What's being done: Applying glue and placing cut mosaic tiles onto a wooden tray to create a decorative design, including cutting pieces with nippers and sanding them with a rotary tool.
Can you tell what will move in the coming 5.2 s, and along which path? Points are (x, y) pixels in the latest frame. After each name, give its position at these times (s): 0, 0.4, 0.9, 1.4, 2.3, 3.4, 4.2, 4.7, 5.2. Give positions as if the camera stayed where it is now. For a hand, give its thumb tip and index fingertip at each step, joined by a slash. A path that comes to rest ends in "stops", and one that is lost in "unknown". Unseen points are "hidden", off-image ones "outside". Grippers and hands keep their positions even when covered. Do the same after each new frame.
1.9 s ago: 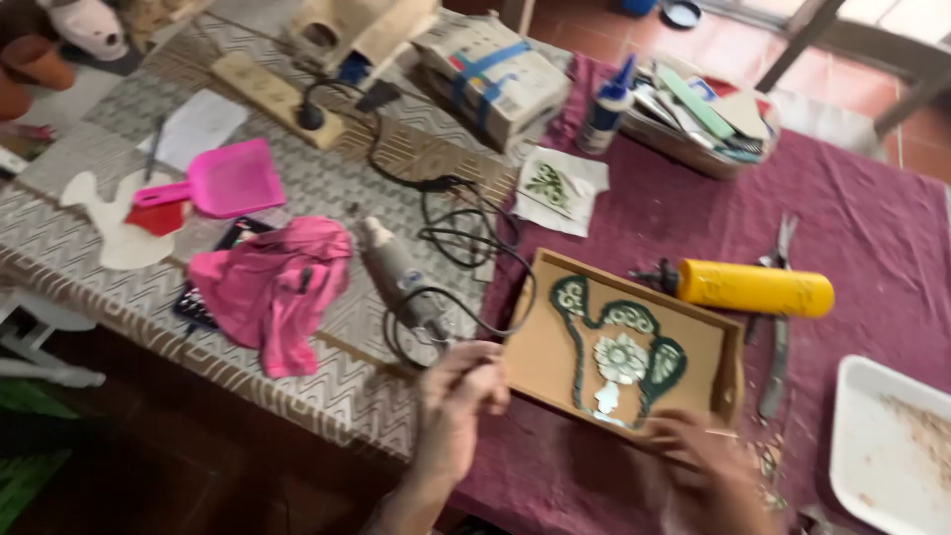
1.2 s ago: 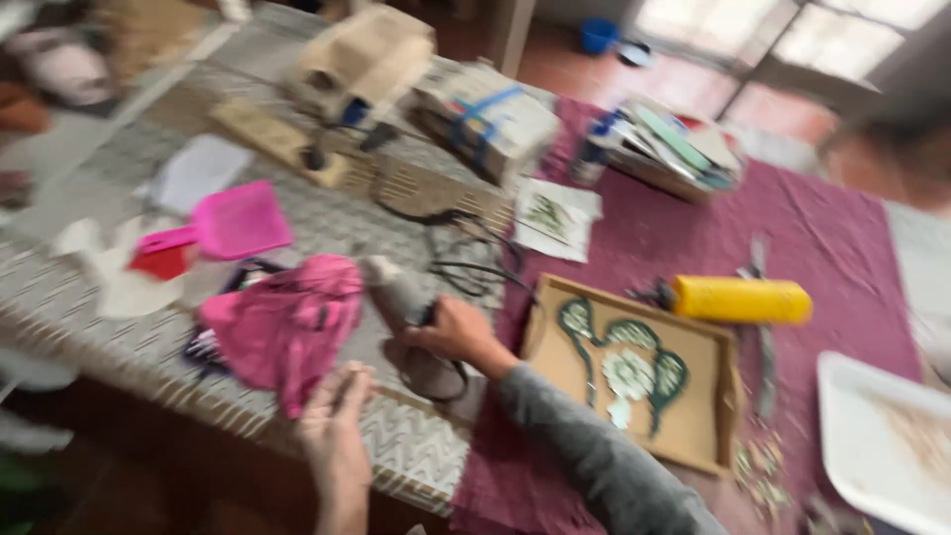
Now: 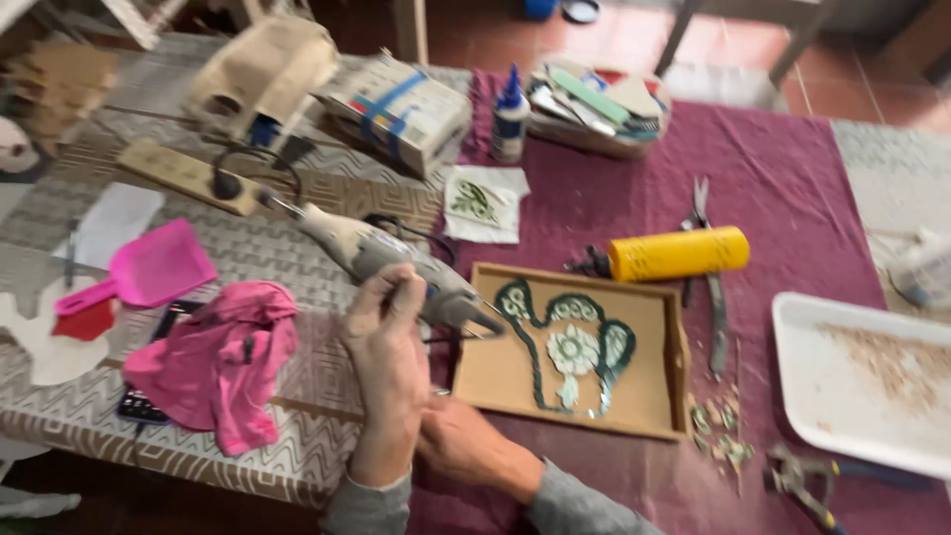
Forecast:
grey rotary tool: (394, 265) (444, 283) (484, 254) (541, 314) (535, 325) stops
small mosaic tile piece: hidden (474, 296) (449, 312) (435, 295) stops
left hand: (415, 287)/(408, 269) (474, 309)/(472, 295) (448, 326)/(446, 320) (437, 303)/(431, 297) (437, 301)/(432, 295) (438, 302)/(428, 298) (438, 303)/(401, 303) stops
right hand: (409, 437)/(408, 431) (481, 320)/(462, 312) (527, 261)/(519, 252) (563, 337)/(575, 294) (553, 361)/(572, 311) (556, 349)/(574, 308) (551, 351)/(571, 308) (551, 352)/(567, 309) (557, 347)/(571, 307)

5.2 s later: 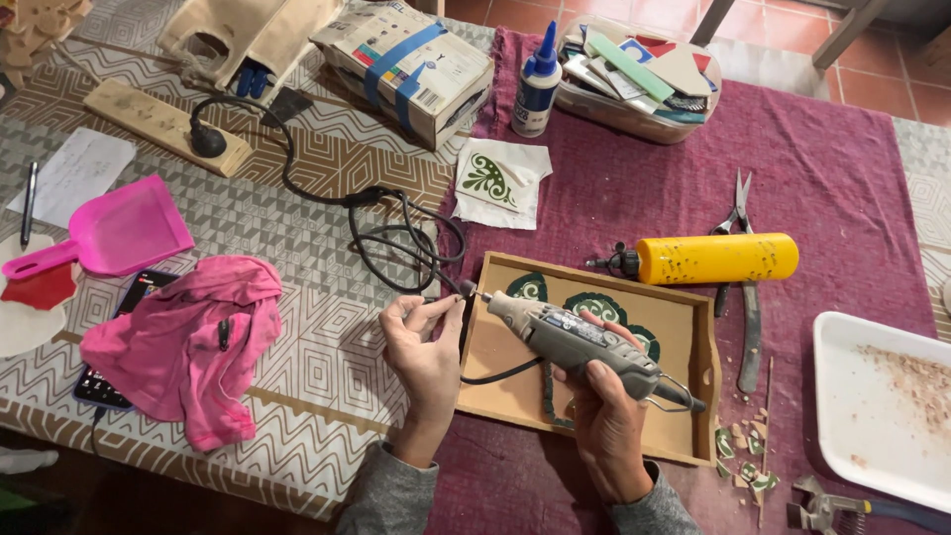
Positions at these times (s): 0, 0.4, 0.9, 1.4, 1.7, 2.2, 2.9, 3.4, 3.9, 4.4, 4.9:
left hand: (460, 308)/(423, 303) (457, 305)/(455, 293) (459, 307)/(456, 299) (463, 307)/(458, 299) (461, 308)/(458, 299) (459, 307)/(426, 314) stops
right hand: (592, 368)/(608, 322) (602, 362)/(618, 321) (594, 369)/(612, 323) (591, 370)/(608, 321) (595, 368)/(611, 322) (587, 372)/(607, 325) (583, 374)/(604, 324) stops

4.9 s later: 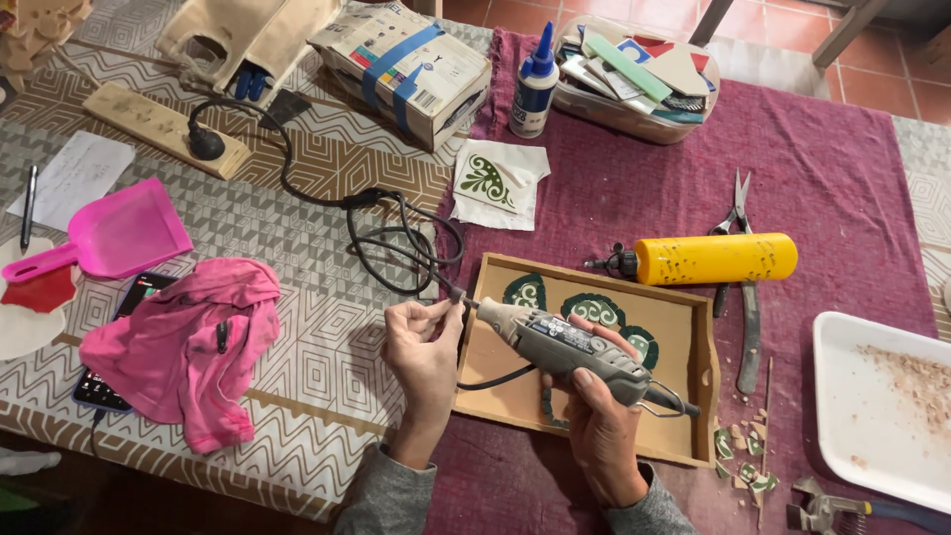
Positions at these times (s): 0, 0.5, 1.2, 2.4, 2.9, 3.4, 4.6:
left hand: (459, 308)/(429, 316) (450, 306)/(449, 293) (458, 306)/(452, 296) (458, 309)/(420, 314) (457, 309)/(419, 315) (456, 307)/(420, 316) (453, 307)/(435, 285)

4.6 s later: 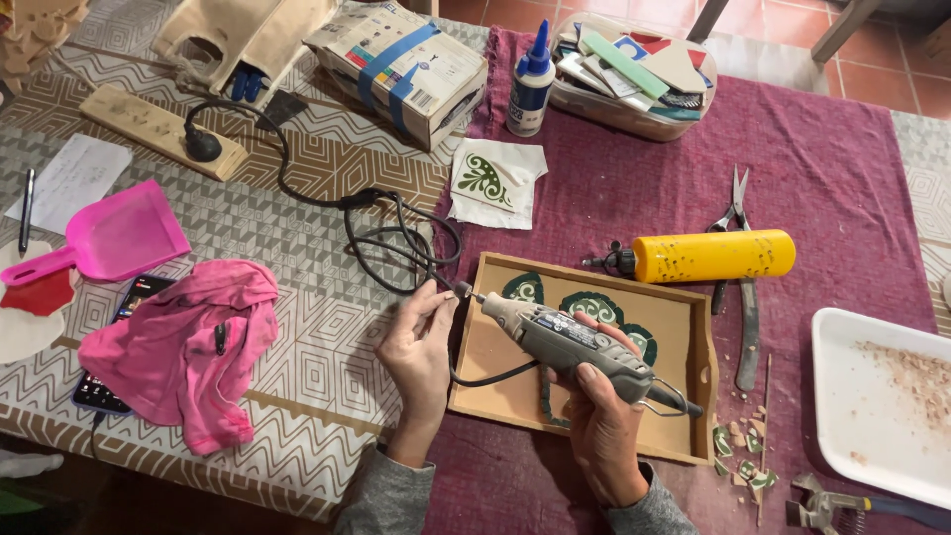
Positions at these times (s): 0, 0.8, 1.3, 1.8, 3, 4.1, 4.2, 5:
left hand: (452, 305)/(434, 283) (458, 309)/(431, 293) (454, 308)/(407, 301) (456, 310)/(411, 305) (455, 308)/(410, 306) (454, 309)/(448, 295) (457, 308)/(448, 296) (457, 310)/(453, 304)

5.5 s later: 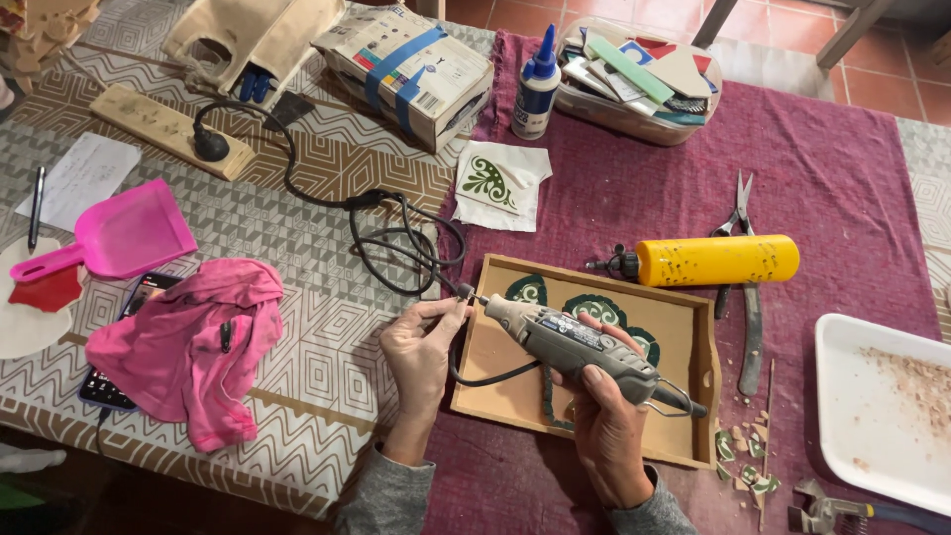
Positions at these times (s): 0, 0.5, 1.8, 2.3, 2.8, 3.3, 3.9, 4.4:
grey rotary tool: (572, 345) (588, 338) (396, 226) (414, 242) (414, 235) stops
small mosaic tile piece: (465, 303) (462, 302) (311, 390) (376, 375) (530, 353) (561, 345) (559, 349) (547, 333)
left hand: (460, 310)/(456, 305) (460, 313)/(452, 307) (314, 408)/(306, 393) (374, 386)/(365, 373) (521, 362)/(528, 352) (551, 347)/(557, 344) (557, 349)/(559, 342) (512, 313)/(503, 285)
right hand: (586, 374)/(606, 325) (607, 368)/(626, 320) (445, 189)/(439, 195) (467, 222)/(466, 234) (574, 379)/(563, 360) (571, 374)/(570, 347) (564, 367)/(562, 354) (553, 339)/(553, 337)

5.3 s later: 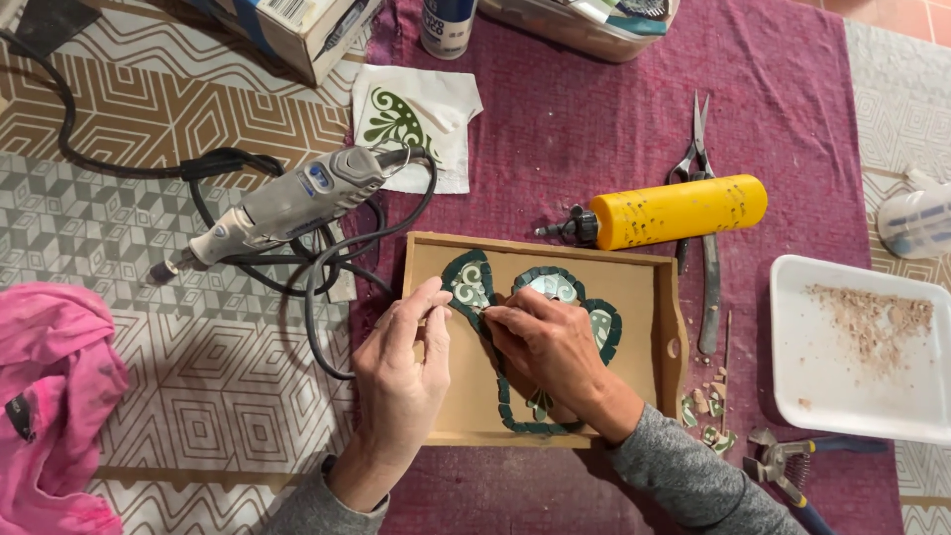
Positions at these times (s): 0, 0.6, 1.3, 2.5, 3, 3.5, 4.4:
left hand: (442, 310)/(433, 281) (443, 310)/(435, 282) (441, 311)/(435, 283) (441, 310)/(436, 282) (442, 311)/(436, 283) (440, 310)/(434, 282) (453, 339)/(482, 283)
right hand: (493, 325)/(490, 316) (491, 323)/(489, 312) (490, 318)/(485, 310) (508, 343)/(483, 319) (498, 334)/(475, 310) (514, 344)/(489, 317) (625, 365)/(600, 328)

